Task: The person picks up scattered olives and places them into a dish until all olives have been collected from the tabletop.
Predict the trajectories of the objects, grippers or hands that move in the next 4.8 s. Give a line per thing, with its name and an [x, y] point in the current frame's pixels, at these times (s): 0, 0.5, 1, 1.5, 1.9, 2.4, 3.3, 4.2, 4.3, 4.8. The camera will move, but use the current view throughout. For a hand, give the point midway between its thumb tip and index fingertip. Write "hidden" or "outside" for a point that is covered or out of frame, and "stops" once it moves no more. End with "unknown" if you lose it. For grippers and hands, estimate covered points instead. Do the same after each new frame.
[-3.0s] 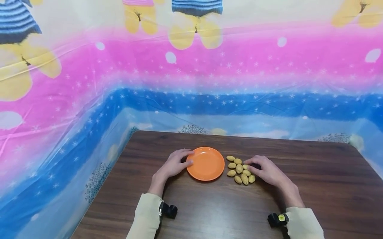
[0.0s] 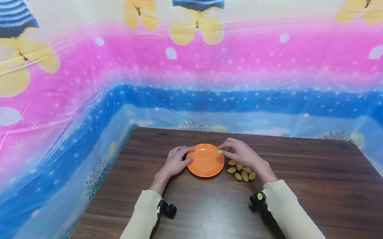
yellow-green olive: [220, 151] [211, 150] [204, 151] stops
right hand: [214, 150] [205, 149] [199, 149] [198, 149] [204, 148] [212, 149] [224, 150] stops

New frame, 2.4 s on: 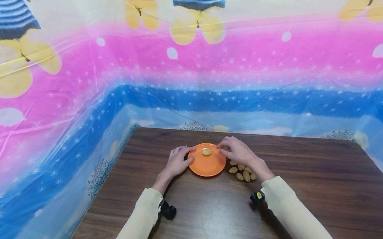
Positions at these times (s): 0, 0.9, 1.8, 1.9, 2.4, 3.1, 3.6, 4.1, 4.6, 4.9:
yellow-green olive: [232, 155] [232, 155] [232, 155] [232, 155] [230, 153] [224, 150] [217, 151] [215, 151] [214, 152] [215, 155]
right hand: [213, 149] [225, 149] [225, 152] [225, 152] [223, 150] [218, 148] [211, 148] [208, 149] [209, 150] [213, 150]

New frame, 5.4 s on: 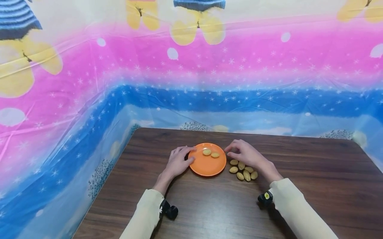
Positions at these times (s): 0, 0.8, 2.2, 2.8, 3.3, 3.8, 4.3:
yellow-green olive: hidden [239, 158] [235, 157] [229, 155] [220, 156] [216, 158] [215, 159]
right hand: [221, 151] [230, 154] [228, 153] [222, 152] [213, 154] [209, 155] [209, 156]

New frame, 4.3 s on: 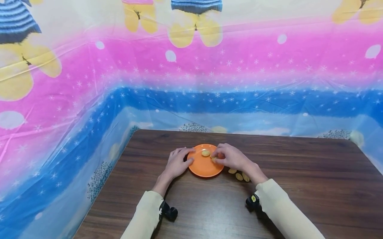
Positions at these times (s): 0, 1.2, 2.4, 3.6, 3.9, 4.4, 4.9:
yellow-green olive: [233, 163] [233, 163] [232, 162] [225, 156] [219, 156] [208, 156] [207, 159]
right hand: [208, 157] [222, 155] [226, 159] [218, 154] [212, 153] [203, 154] [201, 157]

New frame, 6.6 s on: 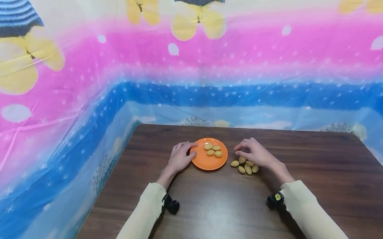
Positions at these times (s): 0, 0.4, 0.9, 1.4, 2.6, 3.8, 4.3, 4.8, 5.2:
yellow-green olive: [242, 159] [242, 159] [242, 159] [242, 159] [238, 155] [220, 159] stops
right hand: [230, 150] [233, 152] [237, 154] [237, 154] [234, 153] [216, 156] [219, 155] [225, 156] [227, 159]

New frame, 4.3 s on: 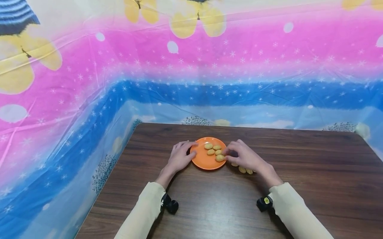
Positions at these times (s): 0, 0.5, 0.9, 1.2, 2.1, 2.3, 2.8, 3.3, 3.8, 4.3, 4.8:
yellow-green olive: [235, 164] [235, 164] [235, 164] [235, 163] [232, 160] [231, 159] [225, 158] [218, 157] [213, 157] stops
right hand: [219, 154] [225, 156] [227, 159] [228, 160] [225, 157] [224, 157] [219, 156] [212, 155] [206, 155] [204, 157] [209, 154]

